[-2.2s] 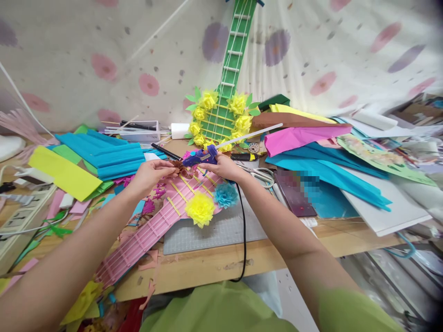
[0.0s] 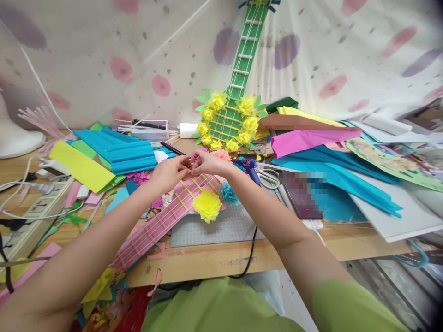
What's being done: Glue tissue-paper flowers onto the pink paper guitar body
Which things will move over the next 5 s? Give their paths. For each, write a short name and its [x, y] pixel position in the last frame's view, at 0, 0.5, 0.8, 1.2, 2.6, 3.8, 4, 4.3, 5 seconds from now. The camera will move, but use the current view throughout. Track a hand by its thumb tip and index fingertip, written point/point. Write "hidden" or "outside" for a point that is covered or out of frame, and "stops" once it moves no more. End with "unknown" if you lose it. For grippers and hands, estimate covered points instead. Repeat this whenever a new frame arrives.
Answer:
left hand: [189, 171]/[193, 163] [196, 171]/[191, 165] [197, 173]/[190, 164] [174, 161]/[171, 149] [198, 168]/[194, 167] [182, 166]/[183, 166] stops
right hand: [195, 176]/[192, 163] [196, 171]/[201, 161] [198, 171]/[200, 161] [202, 164]/[207, 157] [210, 158]/[210, 159] [187, 167]/[187, 161] stops

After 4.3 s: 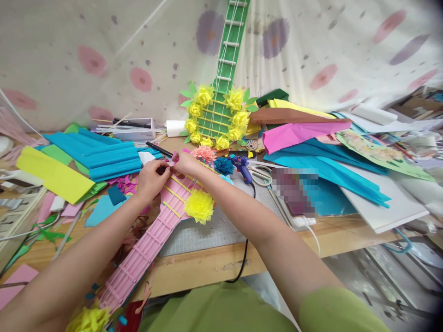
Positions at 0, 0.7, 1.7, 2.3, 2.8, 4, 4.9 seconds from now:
blue hot glue gun: [242, 165] [242, 165] [242, 165] [242, 165] [242, 165] [242, 165] [242, 146]
left hand: [168, 169]/[169, 168] [168, 169]/[169, 168] [197, 171]/[198, 160] [204, 171]/[201, 162] [189, 163]/[178, 156] [165, 152]/[159, 143] [180, 168]/[171, 161]

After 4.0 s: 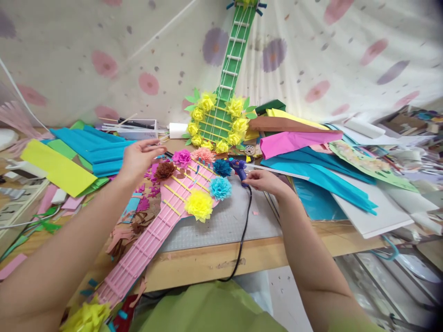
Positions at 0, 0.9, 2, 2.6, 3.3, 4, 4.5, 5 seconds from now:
blue hot glue gun: [238, 167] [240, 150] [212, 163] [212, 162] [212, 161] [240, 164] [235, 168] [238, 170]
left hand: [168, 151]/[164, 143] [181, 167]/[173, 160] [186, 168]/[177, 162] [186, 168]/[178, 162] [188, 168]/[178, 162] [167, 160]/[158, 155] [136, 164]/[125, 161] [140, 166]/[130, 162]
right hand: [241, 181]/[246, 183] [232, 155]/[232, 163] [205, 170]/[207, 170] [206, 170]/[206, 168] [206, 169]/[207, 169] [233, 165]/[235, 170] [230, 169]/[233, 175] [236, 178]/[239, 171]

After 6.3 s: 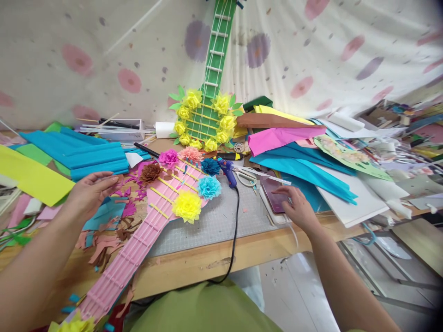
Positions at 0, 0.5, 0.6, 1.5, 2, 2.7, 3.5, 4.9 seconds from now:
left hand: [121, 179]/[112, 174] [118, 180]/[109, 174] [119, 179]/[110, 174] [125, 175]/[116, 170] [126, 174]/[117, 168] [127, 177]/[119, 171] [130, 176]/[123, 171] [130, 178]/[122, 173]
right hand: [286, 202]/[276, 192] [293, 200]/[285, 191] [292, 201]/[284, 192] [284, 194]/[280, 190] [287, 190]/[285, 187] [283, 195]/[287, 190] [282, 187]/[279, 180] [277, 192]/[274, 187]

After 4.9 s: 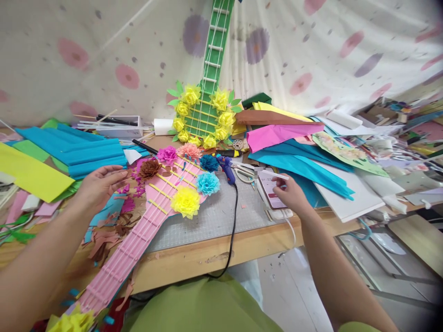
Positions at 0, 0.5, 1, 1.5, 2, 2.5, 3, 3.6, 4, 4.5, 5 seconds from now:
left hand: [129, 174]/[121, 169] [127, 174]/[120, 169] [115, 174]/[106, 170] [136, 172]/[128, 169] [143, 179]/[131, 175] [146, 176]/[136, 171] [147, 173]/[137, 170] [137, 171]/[135, 168] [129, 150]/[123, 148] [166, 173]/[165, 162] [169, 168]/[171, 166]
right hand: [275, 188]/[272, 183] [221, 182]/[233, 186] [137, 188]/[131, 176] [147, 175]/[144, 176] [149, 175]/[146, 177] [150, 175]/[146, 176] [150, 175]/[146, 176] [160, 170]/[159, 171] [210, 163]/[209, 163] [210, 171]/[209, 171] [204, 172]/[203, 170]

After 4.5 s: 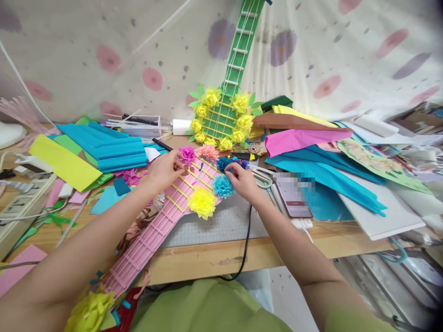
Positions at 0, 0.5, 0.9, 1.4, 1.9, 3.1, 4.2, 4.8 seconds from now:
left hand: [184, 171]/[183, 161] [186, 167]/[188, 165] [189, 162]/[181, 156] [197, 170]/[188, 161] [197, 170]/[188, 162] [191, 169]/[184, 163] [183, 169]/[177, 163] [184, 169]/[175, 165]
right hand: [226, 173]/[225, 173] [220, 173]/[220, 171] [204, 169]/[207, 166] [194, 170]/[198, 163] [247, 189]/[250, 188] [300, 210]/[305, 198] [305, 196]/[308, 194] [298, 194]/[304, 190]

